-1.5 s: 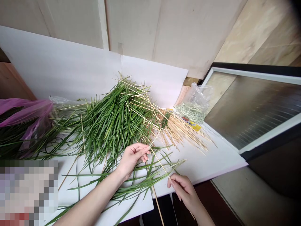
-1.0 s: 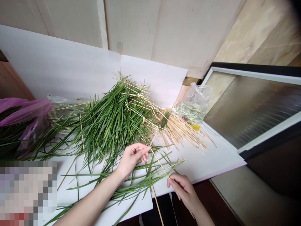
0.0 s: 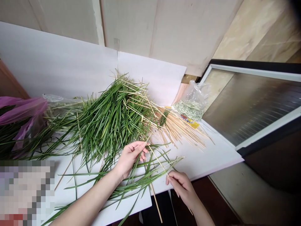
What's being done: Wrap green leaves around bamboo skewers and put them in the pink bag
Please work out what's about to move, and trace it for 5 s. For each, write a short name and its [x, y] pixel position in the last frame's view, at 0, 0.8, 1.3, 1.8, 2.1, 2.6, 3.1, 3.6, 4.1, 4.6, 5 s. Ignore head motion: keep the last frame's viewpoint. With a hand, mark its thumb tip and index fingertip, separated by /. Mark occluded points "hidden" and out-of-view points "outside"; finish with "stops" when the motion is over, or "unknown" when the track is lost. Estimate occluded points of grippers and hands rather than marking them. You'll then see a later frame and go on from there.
long green chive leaf: [138, 157] [138, 158] [138, 156] [138, 155] [140, 154] [139, 151] [140, 151] [141, 151] [143, 156] [152, 171] hidden
left hand: [147, 144]/[149, 147] [147, 145]/[148, 146] [148, 146]/[146, 147] [147, 144]/[147, 150] [151, 147]/[149, 145] [148, 146]/[148, 144] [150, 148]/[149, 145] [150, 150]/[150, 147] [152, 151]/[150, 155] [160, 168]/[163, 172] [155, 169]/[156, 168]

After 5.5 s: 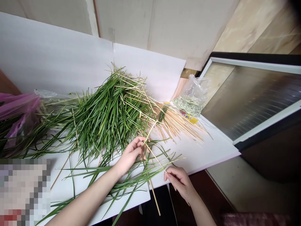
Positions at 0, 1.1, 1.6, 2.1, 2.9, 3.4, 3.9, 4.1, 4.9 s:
long green chive leaf: [142, 146] [134, 139] [135, 139] [136, 142] [138, 144] [139, 143] stops
left hand: [145, 150]/[148, 142] [139, 134]/[144, 141] [140, 135]/[144, 140] [139, 135]/[148, 138] [142, 136]/[146, 140] [144, 138]/[146, 141] [145, 141]/[147, 140] [145, 141]/[147, 141] [147, 142]/[148, 143]

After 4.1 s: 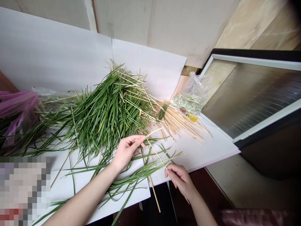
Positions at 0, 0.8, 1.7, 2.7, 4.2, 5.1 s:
long green chive leaf: [140, 141] [141, 142] [143, 145] [149, 156] hidden hidden
left hand: [145, 139]/[147, 139] [147, 140]/[148, 141] [149, 142]/[151, 145] [157, 155]/[155, 158] [146, 139]/[147, 141] [146, 139]/[145, 144]

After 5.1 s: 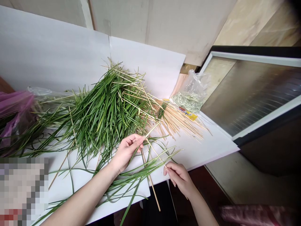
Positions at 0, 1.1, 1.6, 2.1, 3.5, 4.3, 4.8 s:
bamboo skewer with green leaves: [162, 161] [162, 160] [162, 160] [162, 160] [162, 161] [162, 155] [162, 154]
long green chive leaf: [138, 148] [138, 148] [138, 148] [138, 147] [148, 162] hidden hidden
long green chive leaf: hidden hidden hidden hidden hidden [155, 134] [106, 73]
left hand: [145, 138]/[144, 143] [146, 139]/[145, 143] [146, 140]/[145, 142] [146, 141]/[145, 140] [157, 159]/[157, 158] [158, 138]/[157, 138] [93, 38]/[85, 41]
right hand: [166, 167]/[167, 178] [166, 167]/[167, 178] [167, 167]/[167, 178] [167, 167]/[167, 178] [166, 168]/[167, 178] [168, 164]/[165, 172] [167, 162]/[165, 171]

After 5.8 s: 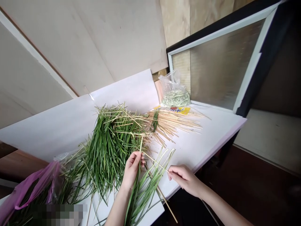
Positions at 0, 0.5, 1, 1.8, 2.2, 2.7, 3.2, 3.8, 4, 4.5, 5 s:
long green chive leaf: [138, 173] [138, 175] [140, 174] [140, 174] [141, 175] [141, 174] [139, 175] [146, 177] hidden hidden hidden
long green chive leaf: hidden hidden hidden hidden hidden hidden hidden hidden hidden [128, 183] [130, 162]
left hand: [142, 154]/[142, 157] [141, 156]/[141, 153] [143, 156]/[141, 151] [142, 157]/[142, 152] [143, 158]/[142, 153] [143, 156]/[143, 156] [144, 158]/[144, 158] [136, 156]/[139, 157] [126, 154]/[127, 153] [127, 190]/[130, 189] [134, 155]/[130, 154]

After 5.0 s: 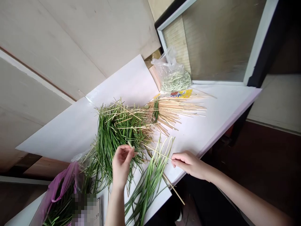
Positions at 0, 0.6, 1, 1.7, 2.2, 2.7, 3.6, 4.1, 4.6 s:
long green chive leaf: [132, 157] [140, 159] [139, 162] [143, 161] [143, 159] [142, 159] [142, 160] [142, 159] [143, 162]
left hand: [135, 150]/[131, 149] [142, 150]/[143, 149] [140, 151]/[144, 150] [145, 149]/[147, 148] [144, 151]/[144, 146] [144, 151]/[145, 148] [143, 152]/[147, 148] [144, 152]/[146, 148] [143, 151]/[147, 152]
right hand: [172, 161]/[177, 170] [170, 162]/[179, 169] [171, 163]/[181, 172] stops

